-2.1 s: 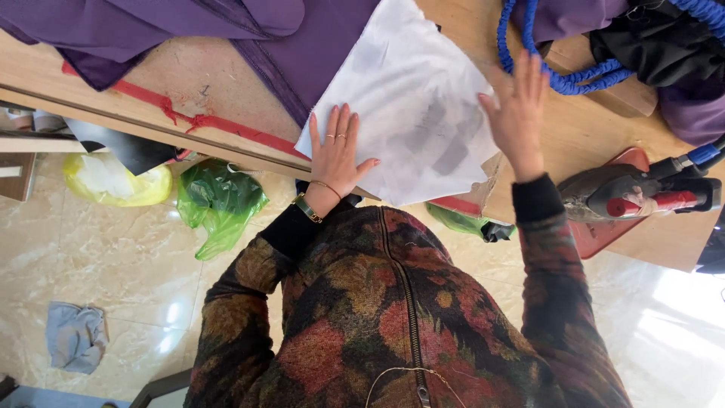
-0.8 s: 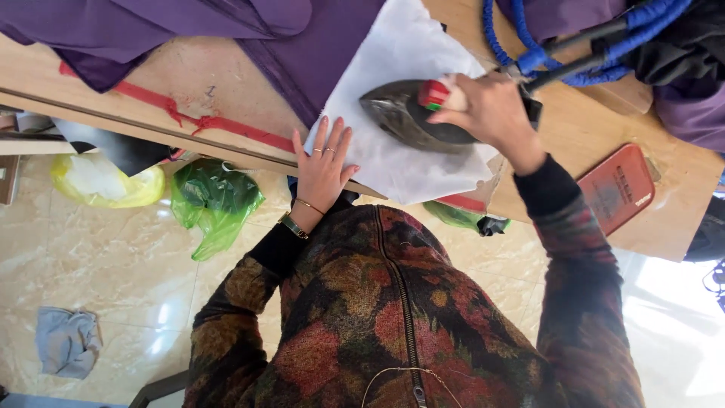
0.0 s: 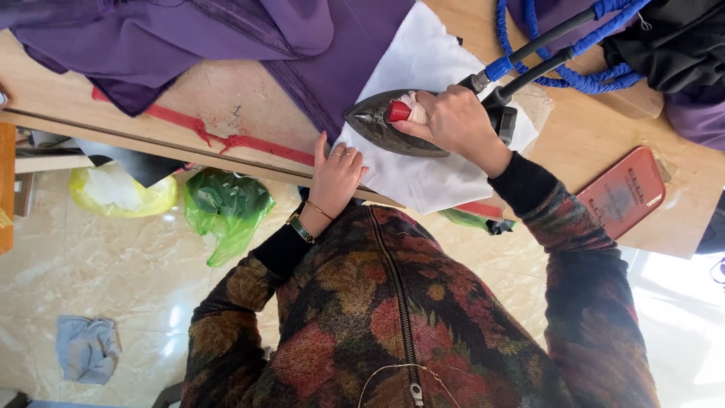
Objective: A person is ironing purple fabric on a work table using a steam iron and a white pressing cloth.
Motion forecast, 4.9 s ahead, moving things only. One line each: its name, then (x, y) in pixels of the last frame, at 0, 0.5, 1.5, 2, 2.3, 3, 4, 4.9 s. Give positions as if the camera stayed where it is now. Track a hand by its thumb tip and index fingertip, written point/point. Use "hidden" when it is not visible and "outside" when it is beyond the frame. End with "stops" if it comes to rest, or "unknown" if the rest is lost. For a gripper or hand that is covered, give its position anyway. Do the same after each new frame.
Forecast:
steam iron with red handle: (425, 120) (421, 124) (439, 121) (448, 112) (427, 117) (428, 117) (428, 125) (454, 125)
white pressing cloth: (428, 119) (437, 109) (420, 104) (418, 103) (428, 96) (446, 102) (457, 108) (443, 114)
left hand: (367, 168)/(356, 157) (368, 172)/(355, 159) (350, 164)/(347, 154) (351, 163)/(347, 155) (357, 160)/(353, 151) (368, 157)/(365, 150) (363, 143)/(363, 143) (364, 157)/(359, 129)
right hand: (397, 131)/(423, 107) (398, 116)/(434, 106) (415, 111)/(452, 110) (427, 108)/(454, 92) (399, 138)/(428, 120) (397, 141)/(426, 118) (398, 140)/(426, 110) (426, 126)/(462, 120)

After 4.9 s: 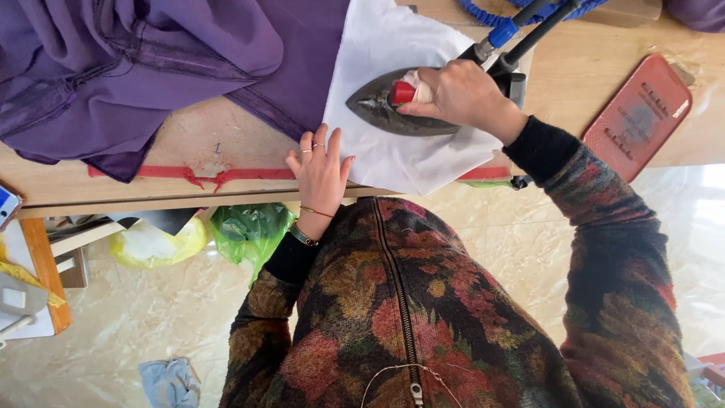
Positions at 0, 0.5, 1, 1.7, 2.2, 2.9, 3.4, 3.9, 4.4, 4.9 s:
steam iron with red handle: (428, 100) (489, 124) (650, 117) stops
white pressing cloth: (402, 100) (425, 100) (437, 96) (521, 116) (515, 54) stops
purple trousers: (142, 62) (142, 62) (142, 62) (142, 62) (141, 62) (151, 56) (136, 60) (243, 46) (257, 55) (257, 49)
left hand: (351, 157)/(337, 132) (356, 149)/(330, 120) (330, 124)/(315, 109) (502, 197)/(507, 192) (323, 167)/(327, 136) (298, 131)/(299, 114) (100, 42)/(73, 4) unknown
right hand: (400, 109)/(437, 91) (477, 150)/(483, 108) (676, 107)/(671, 110) (502, 156)/(486, 134) (479, 72)/(488, 55) (324, 149)/(316, 127) (302, 147)/(297, 130) (430, 45)/(430, 33) (433, 51)/(433, 31) (432, 67)/(456, 28)

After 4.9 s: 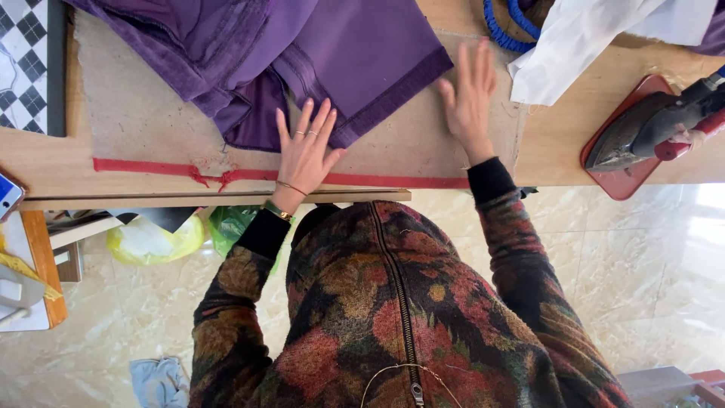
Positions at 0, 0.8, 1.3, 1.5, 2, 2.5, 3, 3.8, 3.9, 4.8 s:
steam iron with red handle: (648, 131) (648, 131) (648, 131) (648, 131) (648, 131) (648, 131) (648, 131) (660, 130) (656, 128) (423, 108)
white pressing cloth: (572, 43) (588, 68) (448, 172) (451, 202) (448, 216) (408, 127) (397, 129) (401, 122) (401, 120) (386, 135)
purple trousers: (272, 54) (268, 41) (259, 40) stops
left hand: (349, 150)/(341, 113) (379, 151)/(375, 117) (433, 187)/(432, 179) (413, 185)/(409, 172) (383, 228)/(391, 213) (339, 116)/(324, 110) (391, 143)/(381, 105) (417, 123)/(409, 83) (397, 135)/(384, 98) (343, 160)/(329, 128)
right hand: (443, 79)/(467, 42) (601, 78)/(589, 91) (455, 206)/(454, 199) (470, 200)/(482, 177) (551, 203)/(554, 189) (468, 32)/(482, 35) (415, 116)/(416, 78) (683, 129)/(687, 119) (679, 124)/(682, 122) (397, 87)/(428, 69)

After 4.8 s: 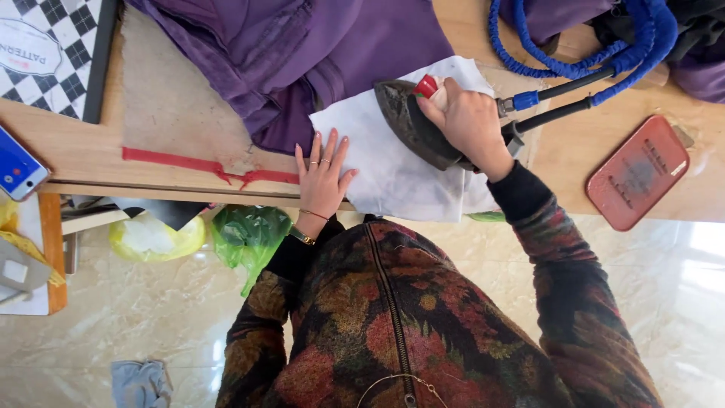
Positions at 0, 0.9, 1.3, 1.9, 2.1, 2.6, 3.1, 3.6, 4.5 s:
steam iron with red handle: (439, 125) (417, 141) (412, 138) (421, 123) (422, 118) (426, 120) (433, 126) (442, 135) (631, 174)
white pressing cloth: (402, 147) (394, 135) (390, 130) (397, 126) (391, 126) (391, 123) (406, 131) (428, 136) (428, 133)
left hand: (357, 168)/(348, 137) (340, 150)/(335, 140) (343, 149)/(341, 142) (362, 161)/(367, 145) (359, 167)/(368, 142) (359, 161)/(362, 154) (367, 158)/(361, 157) (366, 137)/(362, 135) (350, 139)/(328, 119)
right hand: (418, 103)/(447, 90) (398, 143)/(424, 121) (394, 141)/(422, 118) (406, 105)/(442, 111) (416, 90)/(450, 103) (414, 102)/(447, 96) (408, 123)/(438, 107) (412, 142)/(434, 120) (642, 168)/(645, 168)

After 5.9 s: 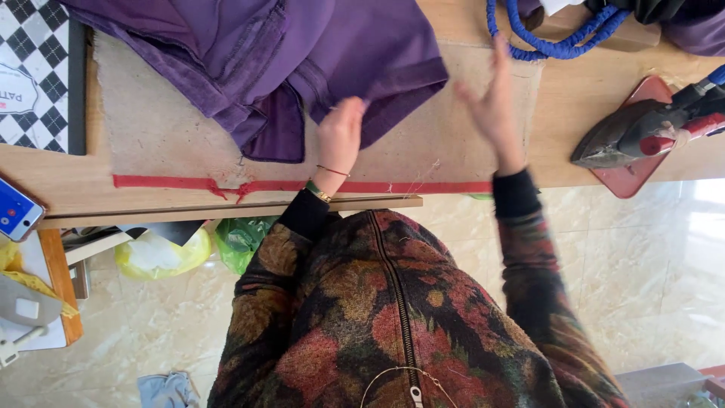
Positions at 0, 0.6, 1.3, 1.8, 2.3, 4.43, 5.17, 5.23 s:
purple trousers: (272, 59) (266, 60) (286, 40) (229, 90) (197, 113) (201, 16) (197, 58) (197, 59)
left hand: (357, 107)/(357, 109) (284, 105)/(280, 82) (264, 93)/(229, 60) (135, 184)/(100, 179) (239, 156)/(175, 132) outside (83, 48)/(84, 31) (76, 40)/(80, 28)
right hand: (461, 78)/(502, 33) (391, 120)/(401, 94) (433, 120)/(428, 105) (355, 6)/outside (274, 224)/(254, 211) (532, 139)/(523, 120) (475, 76)/(495, 62) (479, 80)/(487, 80)

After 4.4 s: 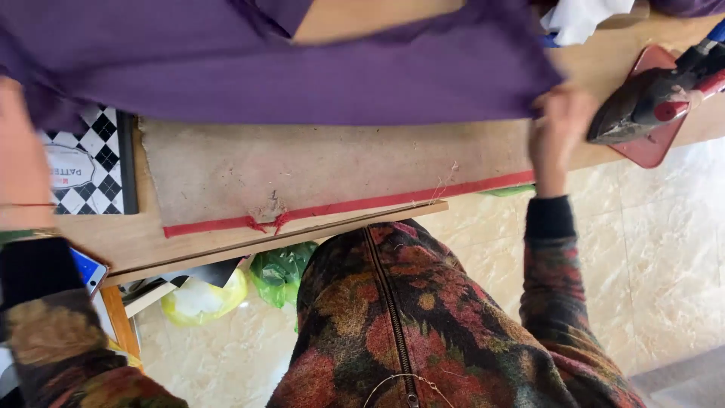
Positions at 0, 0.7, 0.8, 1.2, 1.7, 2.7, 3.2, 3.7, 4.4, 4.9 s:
purple trousers: (227, 70) (223, 109) (223, 110) (217, 126) (238, 119) (249, 91) (211, 111) (231, 155) (246, 132) (264, 133)
left hand: (41, 127)/(46, 97) (129, 117)/(128, 103) (123, 112)/(125, 101) (118, 100)/(131, 98) (170, 110)/(184, 85) (179, 62)/(180, 60) unknown
right hand: (550, 122)/(537, 105) (480, 74)/(496, 58) (484, 77)/(492, 76) (528, 215)/(525, 221) (505, 167)/(499, 162) (711, 129)/(702, 114) outside/(718, 146) (561, 93)/(560, 122) (525, 102)/(525, 109) (526, 110)/(533, 109)

